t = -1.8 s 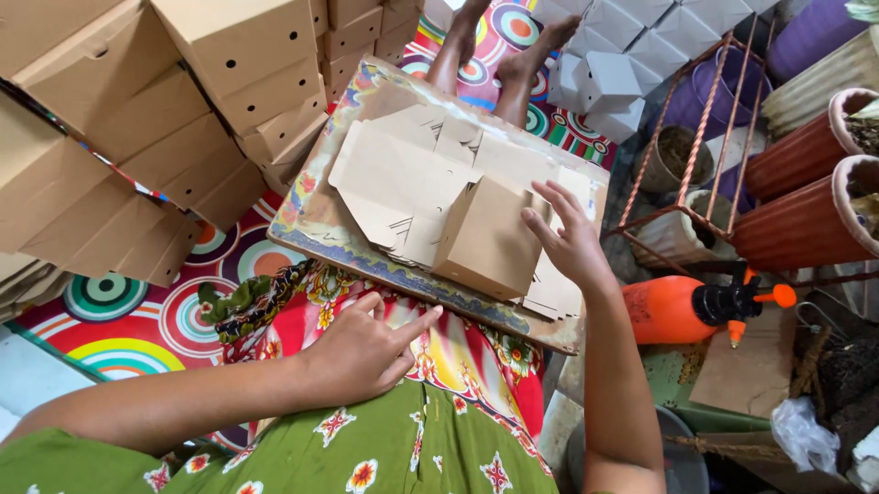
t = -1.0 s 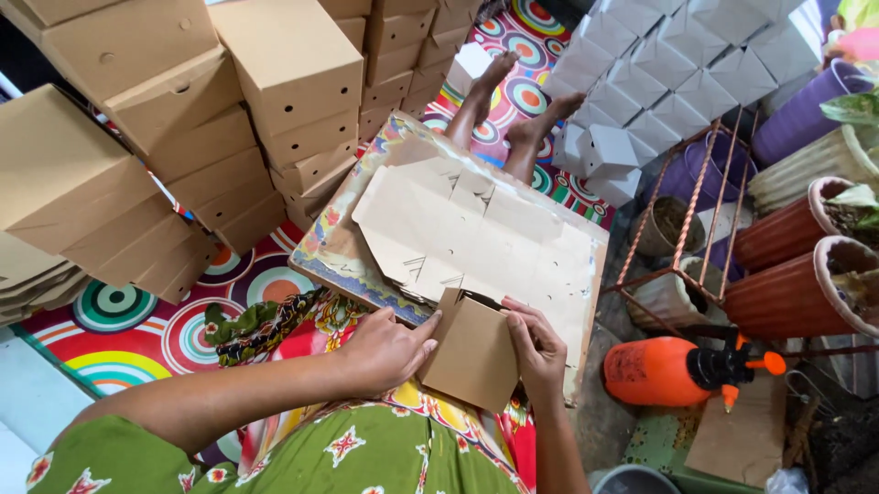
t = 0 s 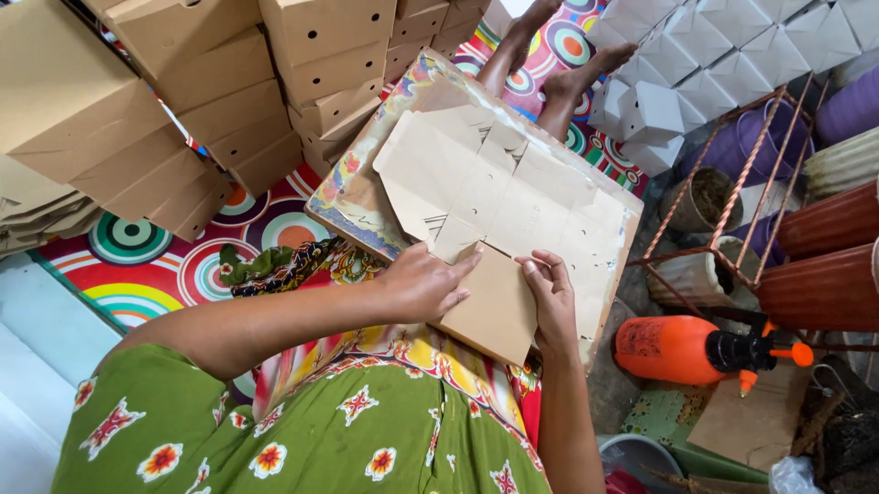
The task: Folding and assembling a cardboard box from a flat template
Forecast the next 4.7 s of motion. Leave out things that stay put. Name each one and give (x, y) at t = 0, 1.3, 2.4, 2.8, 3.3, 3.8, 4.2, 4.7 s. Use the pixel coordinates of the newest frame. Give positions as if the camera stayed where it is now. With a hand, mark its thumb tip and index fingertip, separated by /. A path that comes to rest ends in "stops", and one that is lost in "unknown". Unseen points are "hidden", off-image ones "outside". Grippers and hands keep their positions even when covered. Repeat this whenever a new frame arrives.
assembled brown cardboard box: (489, 302) outside outside stops
left hand: (464, 293)/(478, 254) (432, 341)/(447, 329) (440, 349)/(459, 342) (439, 351)/(459, 344) (437, 344)/(457, 337) stops
right hand: (527, 263)/(530, 255) outside (489, 295)/(507, 254) (490, 291)/(506, 254) (495, 292)/(499, 252) (490, 281)/(495, 246) (490, 293)/(495, 247) (490, 291)/(494, 247)

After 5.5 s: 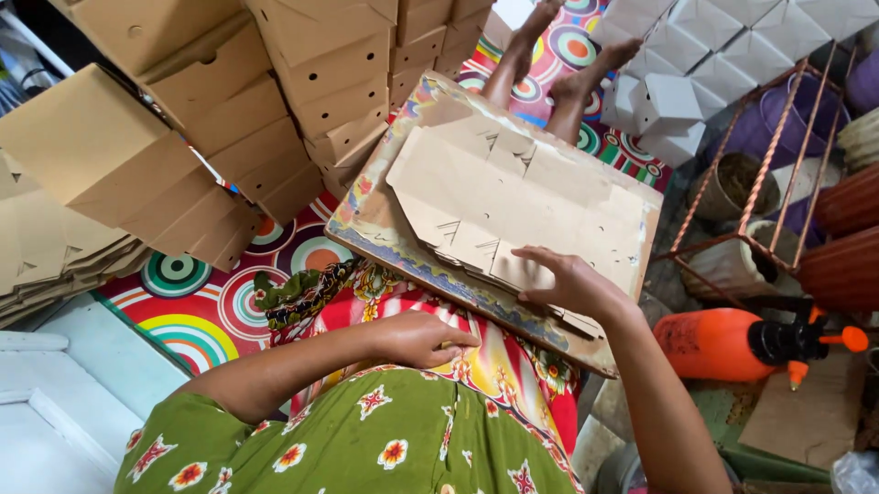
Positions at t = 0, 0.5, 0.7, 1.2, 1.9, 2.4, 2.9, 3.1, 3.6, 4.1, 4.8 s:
die-cut cardboard box template: (514, 217) (514, 217) (514, 217) (514, 217) (510, 215) (505, 226) (497, 242) (517, 196) (501, 247) (681, 118) (451, 267)
right hand: (521, 301)/(517, 253) (526, 300)/(524, 253) (524, 301)/(515, 253) (501, 298)/(490, 260) (546, 265)/(534, 244) (559, 287)/(551, 283) (547, 320)/(537, 301) (603, 271)/(590, 259) (564, 315)/(550, 306) (763, 183)/(766, 176) (525, 333)/(526, 309)

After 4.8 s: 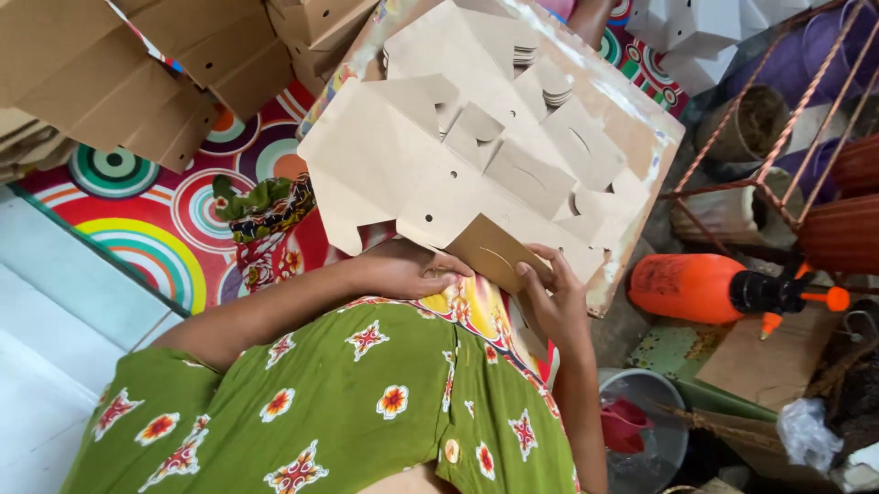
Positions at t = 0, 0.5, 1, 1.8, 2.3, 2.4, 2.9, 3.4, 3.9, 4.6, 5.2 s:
die-cut cardboard box template: (450, 192) (457, 190) (459, 186) (469, 216) (473, 210) (471, 210) (477, 204) (473, 202) (470, 200) (477, 204) (498, 194)
left hand: (452, 280)/(469, 275) (454, 273)/(443, 272) (422, 264)/(445, 267) (465, 273)/(489, 269) (459, 266)/(487, 256) (465, 272)/(479, 258) (484, 249)/(448, 262) (480, 265)/(453, 275) (475, 272)/(465, 274) (467, 280)/(429, 289) (399, 259)/(401, 252)
right hand: (522, 269)/(526, 244) (550, 328)/(559, 297) (571, 313)/(573, 307) (618, 321)/(609, 311) (605, 299)/(593, 292) (600, 298)/(588, 294) (589, 334)/(571, 332) (535, 298)/(540, 296) (518, 297)/(520, 294) (521, 278)/(535, 260) (538, 275)/(551, 258)

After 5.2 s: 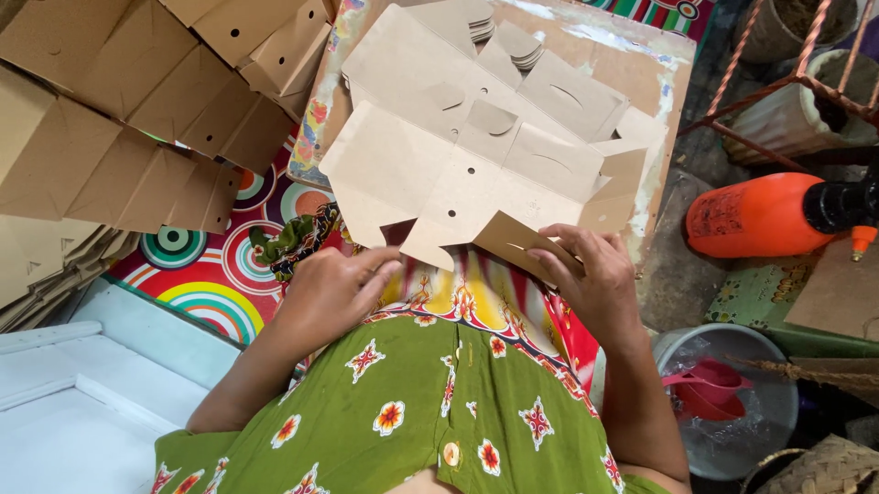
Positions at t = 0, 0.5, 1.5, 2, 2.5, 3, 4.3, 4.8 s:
die-cut cardboard box template: (474, 181) (473, 184) (466, 178) (468, 180) (464, 178) (458, 172) (452, 212) (456, 191)
left hand: (391, 268)/(397, 261) (397, 250)/(403, 230) (434, 246)/(434, 237) (454, 260)/(457, 248) (454, 257)/(463, 239) (426, 256)/(445, 238) (469, 271)/(498, 211) (452, 229)/(469, 156)
right hand: (536, 252)/(544, 231) (540, 257)/(546, 232) (487, 278)/(487, 259) (469, 276)/(468, 248) (466, 263)/(461, 240) (553, 141)/(565, 113) (532, 227)/(511, 207) (529, 220)/(514, 207)

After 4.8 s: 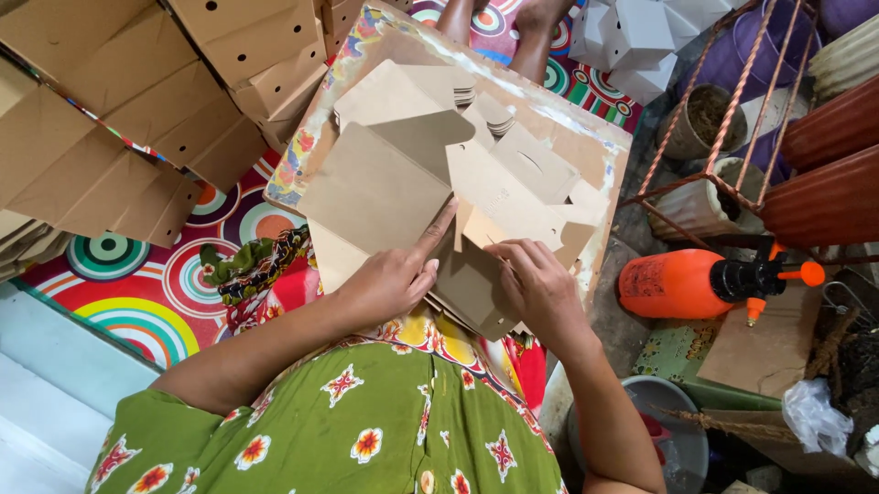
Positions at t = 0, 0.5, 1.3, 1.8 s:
die-cut cardboard box template: (439, 231) (433, 247) (427, 248) (423, 245)
left hand: (433, 264)/(455, 200) (422, 235)/(437, 221) (416, 203)/(422, 197) (438, 216)/(441, 214)

